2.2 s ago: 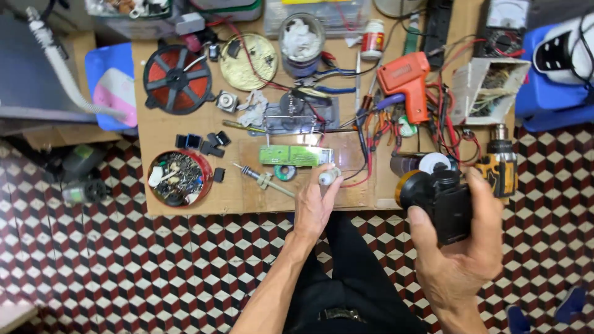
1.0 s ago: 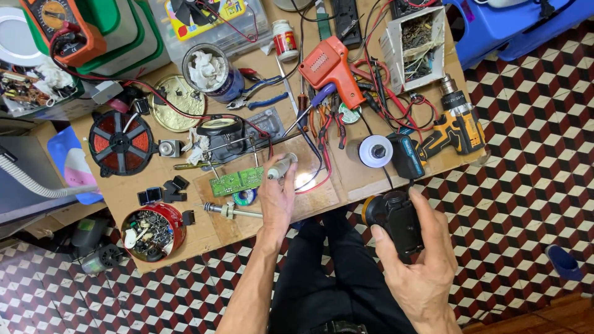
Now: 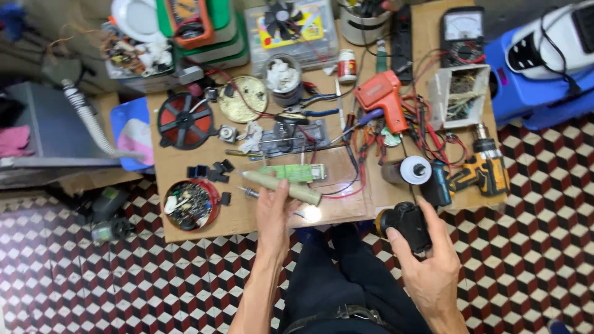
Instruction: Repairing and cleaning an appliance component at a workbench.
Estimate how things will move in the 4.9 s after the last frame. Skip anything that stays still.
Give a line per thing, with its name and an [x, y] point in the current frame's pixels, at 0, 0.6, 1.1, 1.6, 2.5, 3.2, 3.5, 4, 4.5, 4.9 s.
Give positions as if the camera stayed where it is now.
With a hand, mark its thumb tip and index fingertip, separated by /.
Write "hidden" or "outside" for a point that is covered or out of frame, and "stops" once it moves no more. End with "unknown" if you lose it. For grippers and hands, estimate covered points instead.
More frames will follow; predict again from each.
beige plastic desoldering pump barrel: [283, 187] [245, 208] [232, 212] [234, 209] [227, 211] stops
black headlamp flashlight with orange rim: [404, 225] [318, 250] [265, 248] [262, 242] [254, 246] [252, 252] [251, 255] [249, 257] [245, 256] [248, 252]
left hand: [281, 183]/[272, 170] [226, 208]/[237, 198] [214, 212]/[220, 204] [212, 208]/[221, 200] [209, 208]/[223, 196] [208, 215]/[216, 202] [209, 213]/[222, 202] stops
right hand: [389, 233]/[417, 199] [294, 277]/[311, 222] [240, 275]/[215, 230] [238, 268]/[213, 221] [231, 276]/[204, 227] [224, 284]/[198, 239] [225, 285]/[197, 241] [225, 286]/[196, 241] [219, 285]/[188, 241] [224, 275]/[194, 232]

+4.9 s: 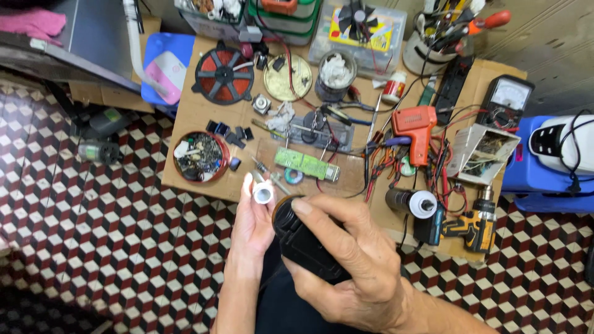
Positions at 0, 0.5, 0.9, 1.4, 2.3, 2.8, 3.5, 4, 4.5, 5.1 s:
beige plastic desoldering pump barrel: [263, 191] [266, 186] [273, 196] [267, 193] [259, 200] [264, 197] [273, 187] [273, 188] [272, 189] [278, 156]
black headlamp flashlight with orange rim: [308, 238] [414, 165] [405, 156] [397, 154] [394, 137] [375, 136] stops
metal file with red handle: [477, 25] [477, 25] [477, 25] [477, 25] [477, 25] [477, 25] [477, 25] [491, 26] [571, 7] [340, 153]
left hand: [245, 180]/[261, 178] [253, 181]/[265, 175] [261, 192]/[278, 172] [265, 201]/[273, 169] [248, 197]/[263, 180] [252, 184]/[267, 179] [258, 175]/[272, 179] unknown
right hand: [292, 252]/[304, 205] [394, 173]/[424, 138] [388, 163]/[414, 135] [379, 162]/[403, 134] [408, 128]/[404, 127] [372, 138]/[390, 121] [503, 74]/[518, 56] [507, 13]/[526, 2] outside [383, 160]/[383, 149]

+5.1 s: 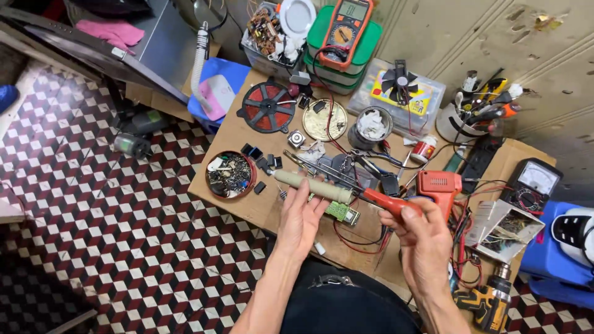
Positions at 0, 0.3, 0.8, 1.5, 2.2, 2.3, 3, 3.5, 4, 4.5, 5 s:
beige plastic desoldering pump barrel: [312, 186] [304, 192] [305, 197] [304, 198] [304, 200] [308, 197] [292, 205] stops
metal file with red handle: [368, 195] [355, 201] [363, 206] [361, 206] [352, 209] [368, 208] [374, 233] [315, 228] [310, 215] stops
left hand: [303, 184]/[306, 170] [292, 191]/[292, 175] [298, 197]/[301, 175] [297, 199]/[301, 176] [294, 195]/[302, 186] [291, 195]/[301, 188] [277, 200]/[286, 198] [274, 203]/[285, 198] [277, 204]/[287, 200] stops
right hand: [411, 210]/[411, 200] [387, 216]/[387, 207] [396, 219]/[393, 211] [393, 219]/[389, 210] [385, 230]/[390, 211] [401, 237]/[414, 215] [412, 257]/[436, 233] [322, 247]/[331, 224] [321, 233]/[325, 210] stops

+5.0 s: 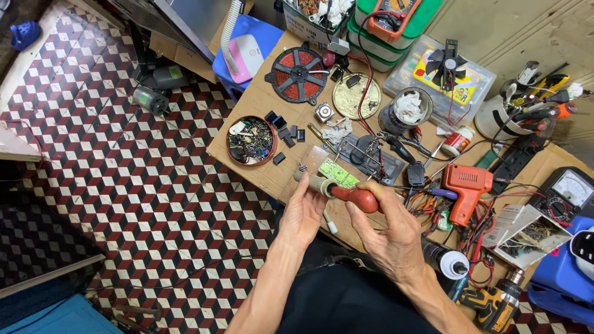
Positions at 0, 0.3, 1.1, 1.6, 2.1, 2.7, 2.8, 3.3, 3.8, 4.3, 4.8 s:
beige plastic desoldering pump barrel: [316, 183] [317, 182] [317, 185] [317, 186] [316, 184] [291, 178] [290, 182] [290, 190] [293, 188] stops
metal file with red handle: [339, 192] [337, 192] [338, 190] [347, 189] [349, 189] [393, 199] [394, 202] [399, 204] [359, 216] [347, 203] [324, 196]
left hand: [304, 176]/[315, 174] [304, 175]/[315, 174] [306, 179]/[315, 177] [306, 179]/[314, 176] [307, 178]/[316, 175] [279, 175]/[286, 171] [279, 177]/[289, 176] [280, 182]/[291, 178] [283, 183]/[290, 181] [283, 186]/[300, 180] [285, 184]/[302, 177]
right hand: [351, 206]/[363, 184] [346, 209]/[359, 188] [342, 194]/[359, 179] [356, 192]/[371, 182] [359, 189]/[373, 182] [427, 201]/[431, 198] [430, 202]/[432, 200] [431, 207]/[434, 203] [382, 227]/[406, 212] [347, 212]/[371, 196] [317, 208]/[330, 188]

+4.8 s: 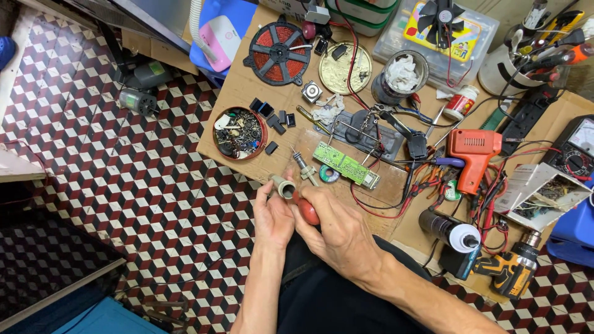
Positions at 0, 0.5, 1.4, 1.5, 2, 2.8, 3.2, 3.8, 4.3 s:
beige plastic desoldering pump barrel: [282, 186] [292, 180] [296, 172] [297, 171] [298, 169] [299, 167] [299, 168] [296, 170] [300, 173]
metal file with red handle: [300, 200] [301, 201] [315, 185] [309, 187] [318, 180] [324, 177] [318, 183] [312, 181] [313, 180]
left hand: [270, 182]/[289, 171] [280, 178]/[294, 168] [283, 170]/[294, 164] stops
right hand: [294, 213]/[303, 193] [297, 210]/[302, 194] [326, 192]/[337, 179] [318, 197]/[329, 182] [331, 184]/[342, 174] [339, 181]/[349, 171] [330, 190]/[341, 178] [318, 190]/[330, 174] [318, 186]/[331, 170]

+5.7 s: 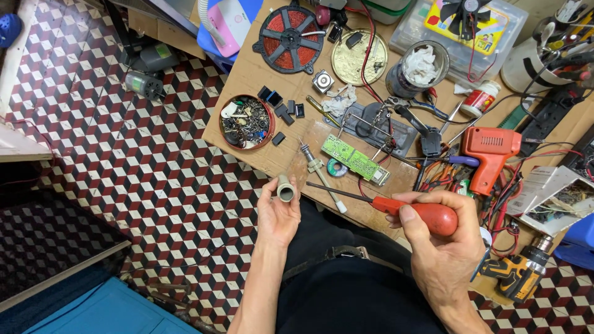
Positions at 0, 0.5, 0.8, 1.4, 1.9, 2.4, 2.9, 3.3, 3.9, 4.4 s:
beige plastic desoldering pump barrel: [285, 189] [286, 190] [309, 181] [307, 171] [302, 172] [303, 179] stops
black headlamp flashlight with orange rim: [431, 143] [431, 143] [431, 143] [428, 143] [469, 160] [375, 214] [355, 226] [354, 232] stops
metal file with red handle: [381, 204] [379, 190] [362, 184] [317, 198] stops
left hand: [274, 180]/[287, 178] [274, 179]/[286, 179] [296, 173]/[317, 169] [289, 164]/[310, 169] [285, 163]/[308, 167] [290, 167]/[313, 173] [287, 165]/[313, 174] [287, 165]/[308, 172] stops
right hand: [409, 210]/[424, 199] [406, 197]/[414, 190] [370, 199]/[371, 195] [419, 147]/[445, 131] [471, 162]/[492, 150] [360, 231]/[384, 181] [339, 242]/[351, 198] [339, 245]/[350, 200] [343, 242]/[355, 197] [344, 246]/[358, 198]

